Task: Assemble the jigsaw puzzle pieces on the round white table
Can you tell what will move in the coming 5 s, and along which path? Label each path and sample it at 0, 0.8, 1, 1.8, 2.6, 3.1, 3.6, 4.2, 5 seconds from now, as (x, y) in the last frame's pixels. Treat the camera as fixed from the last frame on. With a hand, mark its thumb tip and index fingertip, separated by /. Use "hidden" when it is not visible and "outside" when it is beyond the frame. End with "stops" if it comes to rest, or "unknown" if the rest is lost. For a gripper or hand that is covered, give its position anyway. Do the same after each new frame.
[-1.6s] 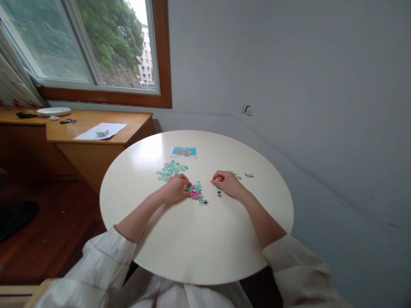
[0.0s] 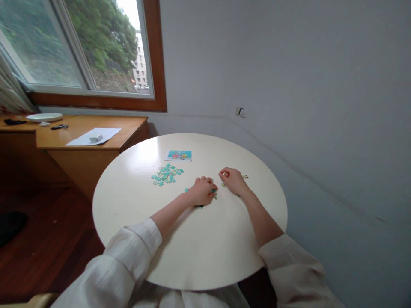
black and white patterned puzzle piece: (215, 197) (216, 196) (215, 195) (214, 195) (216, 192) (192, 176) (191, 178) (191, 181) (191, 183)
left hand: (213, 194)/(217, 191) (218, 199)/(217, 196) (215, 198)/(217, 198) (214, 196)/(215, 196) (215, 194)/(219, 197) (190, 175)/(190, 177) (193, 176)/(187, 179) (194, 177)/(185, 183) (195, 180)/(192, 179)
right hand: (220, 175)/(219, 176) (219, 176)/(218, 178) (223, 174)/(222, 176) (224, 178)/(222, 177) (222, 177)/(218, 177) (214, 178)/(210, 178) stops

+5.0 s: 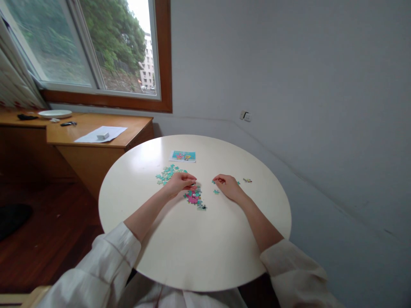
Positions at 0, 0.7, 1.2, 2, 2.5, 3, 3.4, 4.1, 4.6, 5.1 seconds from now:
black and white patterned puzzle piece: (195, 184) (198, 187) (199, 188) (201, 188) (204, 193) (206, 205) stops
left hand: (198, 181)/(195, 180) (202, 184)/(199, 185) (202, 186)/(201, 181) (203, 188)/(201, 186) (200, 186)/(198, 187) stops
right hand: (216, 182)/(213, 182) (214, 181)/(211, 182) (201, 191)/(199, 184) (203, 187)/(202, 186) (205, 192)/(204, 191) (207, 203)/(205, 203) (208, 204)/(206, 204) stops

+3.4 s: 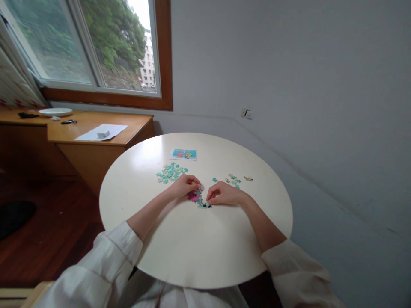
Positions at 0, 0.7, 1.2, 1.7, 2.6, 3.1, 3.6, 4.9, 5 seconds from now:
right hand: (209, 203)/(207, 203) (208, 204)/(207, 204) (209, 205)/(208, 205) (208, 205)/(208, 204) (208, 204)/(208, 204) (209, 209)/(208, 205) (209, 209)/(207, 205) (215, 182)/(213, 183) (217, 180)/(215, 182)

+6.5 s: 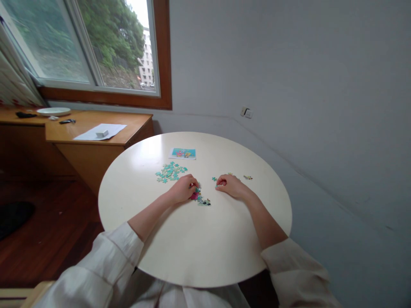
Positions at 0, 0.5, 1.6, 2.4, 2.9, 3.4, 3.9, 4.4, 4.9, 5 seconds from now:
light teal puzzle piece: (218, 186) (216, 186) (203, 186) (205, 181) (207, 181) (205, 183) (203, 183) stops
right hand: (217, 189)/(217, 187) (215, 188)/(214, 186) (204, 190)/(201, 184) (205, 182)/(205, 181) (208, 181)/(204, 180) (206, 183)/(204, 182) (204, 182)/(201, 182) stops

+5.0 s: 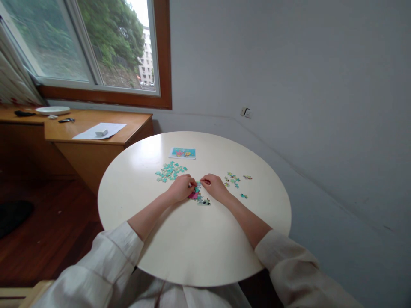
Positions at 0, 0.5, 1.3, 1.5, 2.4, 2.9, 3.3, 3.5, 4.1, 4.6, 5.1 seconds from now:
turquoise puzzle piece: (236, 186) (236, 186) (236, 186) (236, 186) (236, 186) (235, 186) (235, 185) (235, 184) (234, 181) (202, 185) (201, 185)
left hand: (191, 187)/(196, 188) (191, 187)/(196, 188) (192, 188)/(199, 187) (193, 187)/(200, 187) (193, 186)/(198, 188) (193, 186)/(198, 188) (194, 186)/(198, 188) (194, 186)/(198, 188) (194, 185)/(199, 186) (202, 189)/(202, 182) (198, 187)/(201, 184)
right hand: (203, 182)/(200, 184) (202, 181)/(199, 183) (222, 171)/(219, 172) (225, 172)/(220, 172) (237, 178)/(236, 177) (234, 188)/(235, 185) (234, 188)/(235, 185) (233, 187)/(235, 185) (231, 184)/(234, 181) (201, 184)/(204, 183) (201, 185)/(203, 184)

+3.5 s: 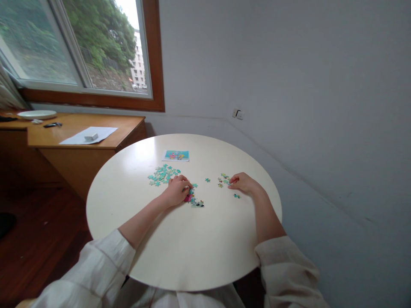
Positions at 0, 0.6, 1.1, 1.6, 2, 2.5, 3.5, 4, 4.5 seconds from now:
turquoise puzzle piece: (229, 184) (229, 181) (195, 187) stops
left hand: (187, 189)/(192, 190) (188, 188)/(192, 188) (196, 191)/(196, 183) (191, 189)/(195, 186) (190, 185)/(192, 186) (191, 186)/(190, 187) (191, 187)/(191, 187) stops
right hand: (228, 188)/(230, 185) (226, 184)/(229, 182) (194, 186)/(197, 185) (194, 187)/(197, 186) (195, 186)/(197, 183) (196, 185)/(196, 184) (195, 185)/(196, 188) stops

